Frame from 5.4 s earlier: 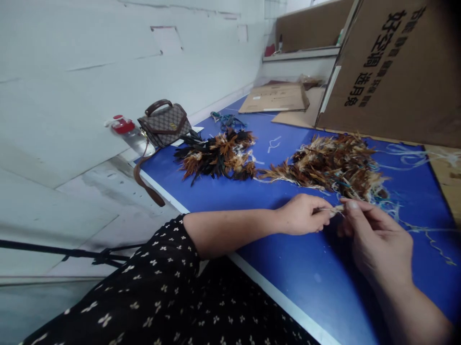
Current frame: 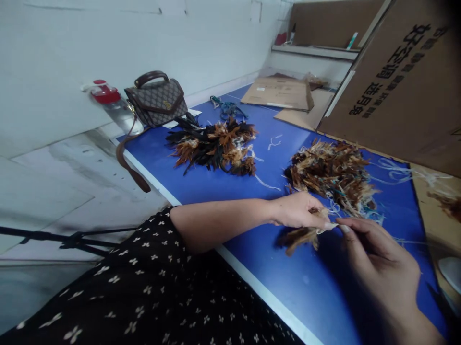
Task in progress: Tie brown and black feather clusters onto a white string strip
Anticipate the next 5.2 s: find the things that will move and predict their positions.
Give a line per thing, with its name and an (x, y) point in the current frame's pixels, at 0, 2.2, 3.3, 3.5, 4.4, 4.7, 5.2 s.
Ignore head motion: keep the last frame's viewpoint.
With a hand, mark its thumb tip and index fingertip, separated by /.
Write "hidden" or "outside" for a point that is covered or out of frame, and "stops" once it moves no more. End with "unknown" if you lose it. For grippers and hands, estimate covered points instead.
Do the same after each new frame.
small brown feather bunch: (306, 233) (319, 212) (325, 223) (321, 239) (318, 242) (319, 243) (317, 234)
left hand: (348, 243)/(326, 228) (331, 222)/(315, 219) (337, 235)/(323, 230) (344, 240)/(332, 235) (343, 238)/(327, 233) (353, 241)/(330, 234) (334, 228)/(318, 224)

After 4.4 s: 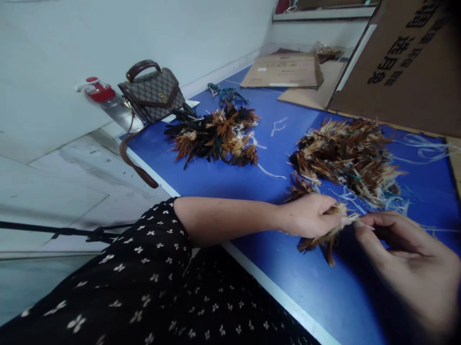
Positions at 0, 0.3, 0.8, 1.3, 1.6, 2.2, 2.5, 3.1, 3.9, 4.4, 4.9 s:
small brown feather bunch: (329, 233) (330, 235) (327, 224) (333, 213) (332, 209) (330, 200) (330, 202) (334, 208) (333, 229) stops
left hand: (359, 229)/(340, 223) (372, 232)/(343, 225) (348, 217)/(329, 214) (357, 215)/(338, 213) (353, 212)/(335, 210) (344, 206)/(326, 205) (344, 211)/(325, 207) (345, 220)/(324, 214) (354, 229)/(348, 222) (357, 228)/(341, 222) (357, 232)/(341, 224)
right hand: (355, 225)/(360, 223) (361, 224)/(364, 223) (356, 225)/(359, 224) (351, 227)/(354, 209) (356, 224)/(358, 215) (361, 228)/(358, 220) unknown

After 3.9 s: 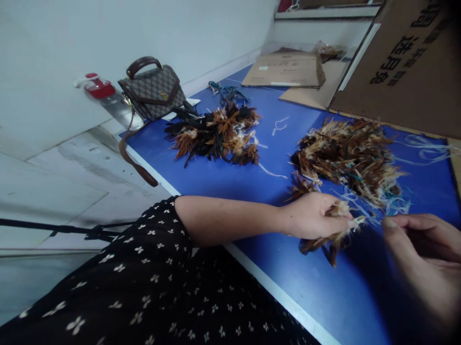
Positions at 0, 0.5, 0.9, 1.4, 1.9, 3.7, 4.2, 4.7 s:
small brown feather bunch: (334, 230) (335, 230) (334, 233) (327, 242) (335, 233) (306, 249) (336, 235) (333, 232)
heaped brown feather strip: (346, 159) (346, 159) (346, 159) (346, 159) (346, 159) (346, 159) (346, 159) (335, 154)
left hand: (356, 230)/(349, 223) (359, 229)/(343, 223) (359, 233)/(343, 225) (348, 245)/(338, 239) (358, 232)/(349, 224) (351, 255)/(347, 245) (376, 248)/(360, 246) unknown
right hand: (380, 223)/(388, 224) (356, 226)/(362, 223) (360, 226)/(364, 227) unknown

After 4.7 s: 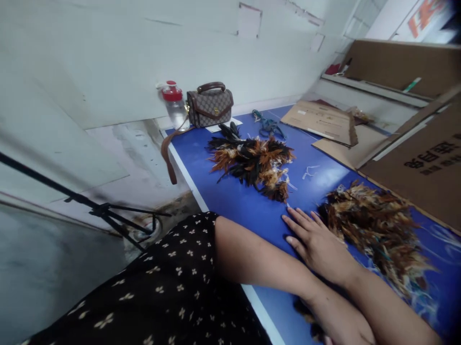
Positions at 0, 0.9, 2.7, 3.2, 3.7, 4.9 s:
small brown feather bunch: (355, 310) (351, 304) (340, 292) (345, 293) (352, 256) (350, 295)
white tying string: hidden outside hidden hidden (440, 312) hidden
right hand: (291, 236)/(284, 216) outside unknown

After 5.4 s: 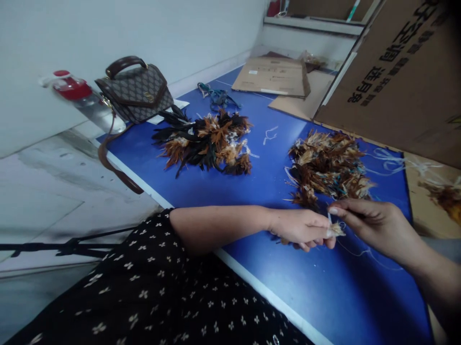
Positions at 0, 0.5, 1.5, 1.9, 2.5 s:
small brown feather bunch: (324, 233) (311, 219) (320, 219) (326, 213) (323, 214)
left hand: (343, 239)/(330, 247) (335, 211)/(325, 222) (341, 221)/(328, 225) (335, 215)/(333, 221) (341, 210)/(332, 219)
right hand: (333, 210)/(328, 214) (339, 238)/(334, 231) (339, 227)/(337, 230) (324, 230)/(330, 249) (326, 230)/(320, 223)

